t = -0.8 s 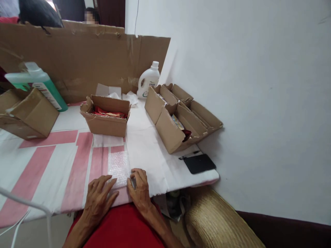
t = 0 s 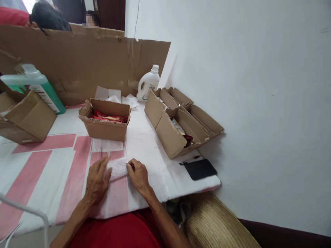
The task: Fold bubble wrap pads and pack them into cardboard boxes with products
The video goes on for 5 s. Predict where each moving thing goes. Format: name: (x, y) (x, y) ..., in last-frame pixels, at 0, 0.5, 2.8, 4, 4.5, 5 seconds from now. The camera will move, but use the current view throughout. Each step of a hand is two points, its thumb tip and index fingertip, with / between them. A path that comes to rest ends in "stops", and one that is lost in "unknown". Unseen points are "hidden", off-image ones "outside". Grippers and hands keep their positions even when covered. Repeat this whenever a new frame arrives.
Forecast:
small bubble wrap pad: (118, 168) (122, 168) outside stops
cardboard box with red packets: (105, 121) (105, 121) outside outside (0, 159) (0, 159)
left hand: (112, 170)/(112, 158) (116, 175)/(121, 166) (18, 195)/outside (24, 170)/outside unknown
right hand: (129, 164)/(128, 168) (123, 176)/(121, 168) (4, 153)/(7, 143) (22, 126)/(25, 127) (22, 126)/(28, 120) (169, 110)/(170, 106)

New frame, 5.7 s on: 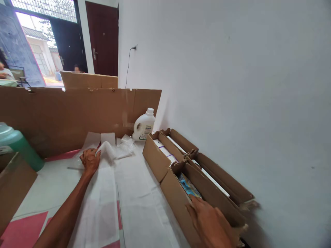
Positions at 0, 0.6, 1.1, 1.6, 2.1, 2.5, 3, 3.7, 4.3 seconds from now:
cardboard box with blue packets: (194, 203) (146, 204) (102, 204) (107, 205) stops
square bubble wrap sheet: (105, 152) outside outside outside outside outside outside outside outside
left hand: (99, 150)/(97, 151) outside outside unknown

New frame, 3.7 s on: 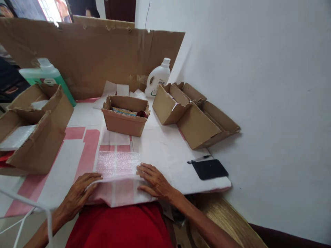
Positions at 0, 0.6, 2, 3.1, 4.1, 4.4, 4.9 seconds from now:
square bubble wrap sheet: (118, 167) (117, 164) (121, 160) (122, 168) (123, 162) (134, 96) (127, 110)
left hand: (95, 186)/(102, 178) (99, 169)/(98, 169) (108, 176)/(111, 176) (115, 165)/(114, 168) (115, 164)/(121, 153) (115, 122)/(114, 108) (107, 120)/(101, 106)
right hand: (139, 189)/(135, 174) (138, 165)/(136, 168) (116, 176)/(116, 174) (133, 165)/(132, 170) (131, 165)/(130, 167) (139, 105)/(137, 107) (132, 108)/(132, 107)

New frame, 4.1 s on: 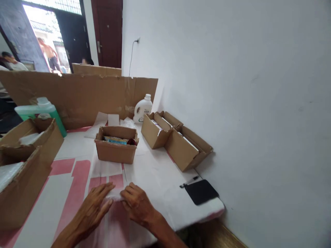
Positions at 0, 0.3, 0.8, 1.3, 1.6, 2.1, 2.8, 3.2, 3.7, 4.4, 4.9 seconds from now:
cardboard box with blue packets: (117, 145) (117, 145) (117, 145) (131, 145) (105, 149) (75, 138) (62, 140) stops
square bubble wrap sheet: (116, 196) (125, 128) (120, 141) (65, 134) stops
cardboard box with white and purple cartons: (156, 131) (156, 131) (156, 131) (156, 131) (156, 131) (156, 131) (156, 131) (156, 131) (155, 128) (140, 145) (135, 146)
long bubble wrap sheet: (92, 132) (92, 132) (92, 132) (92, 132) (92, 132) (92, 132) (92, 132) (92, 132) (99, 129) (98, 136) (98, 139)
left hand: (108, 199)/(114, 185) (108, 152)/(108, 139) (101, 151)/(96, 139) (109, 156)/(106, 148) unknown
right hand: (124, 198)/(123, 201) (130, 136)/(128, 138) (124, 138)/(123, 137) (142, 157)/(145, 150) (125, 147)/(125, 142) (93, 121)/(87, 124) (82, 123)/(78, 127) (134, 126)/(136, 121) (155, 130)/(156, 131) (148, 150)/(145, 154) (146, 152)/(143, 157)

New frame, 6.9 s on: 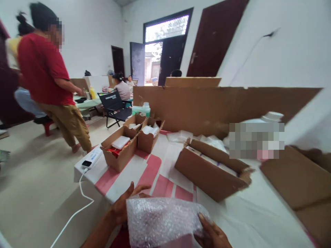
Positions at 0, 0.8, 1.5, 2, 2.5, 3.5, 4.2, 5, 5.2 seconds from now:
long bubble wrap sheet: (164, 222) (186, 219) (170, 212) (194, 225) (184, 219) (185, 213) (184, 212) (189, 219) (191, 221)
left hand: (136, 182)/(151, 187) (158, 192)/(150, 198) (151, 179)/(146, 183) (161, 205)/(165, 190) (158, 222)/(160, 192) (149, 192)/(145, 192) (144, 192)/(136, 190) (147, 196)/(140, 192) (149, 199)/(141, 197)
right hand: (197, 213)/(197, 219) (246, 240)/outside (188, 199)/(189, 205) (168, 190)/(173, 182) (214, 245)/(227, 220) outside outside/(221, 245) (156, 225)/(159, 214) (158, 226)/(161, 214)

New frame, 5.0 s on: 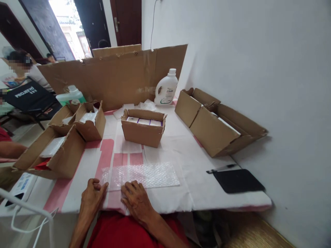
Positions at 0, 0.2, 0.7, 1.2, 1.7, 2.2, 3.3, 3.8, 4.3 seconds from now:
long bubble wrap sheet: (141, 176) (142, 177) (150, 177) (155, 176) (155, 177) (153, 176) (153, 177) (159, 171) (148, 159)
left hand: (105, 184)/(99, 184) (107, 186)/(101, 188) (123, 179)/(119, 183) (142, 179)/(141, 182) (144, 181)/(146, 185) (133, 181)/(127, 177) (155, 195)/(159, 182) (150, 181)/(150, 169) (141, 157)/(139, 148)
right hand: (121, 199)/(121, 189) (123, 198)/(122, 189) (128, 197)/(123, 190) (130, 202)/(122, 200) (141, 206)/(139, 203) (141, 195)/(142, 186) (159, 173)/(154, 168) (164, 169)/(170, 171) (158, 157)/(157, 162)

